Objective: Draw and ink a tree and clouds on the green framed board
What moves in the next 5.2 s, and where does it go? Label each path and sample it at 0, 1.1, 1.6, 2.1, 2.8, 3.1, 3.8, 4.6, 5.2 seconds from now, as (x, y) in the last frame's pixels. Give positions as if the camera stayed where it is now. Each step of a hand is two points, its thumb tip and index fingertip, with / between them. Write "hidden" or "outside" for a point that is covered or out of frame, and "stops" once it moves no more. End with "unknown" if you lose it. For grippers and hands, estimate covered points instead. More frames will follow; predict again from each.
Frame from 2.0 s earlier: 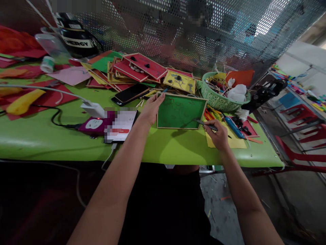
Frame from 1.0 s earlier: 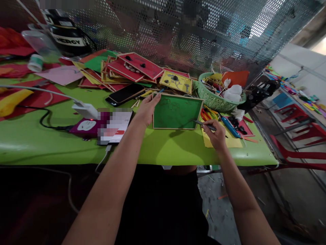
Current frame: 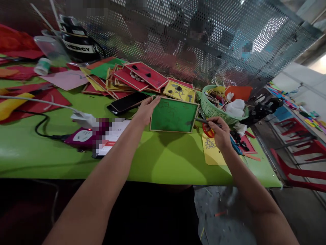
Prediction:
gray pen: (209, 122) (204, 128) stops
right hand: (208, 123)/(208, 122) (203, 129)/(201, 128) (202, 129)/(200, 128) stops

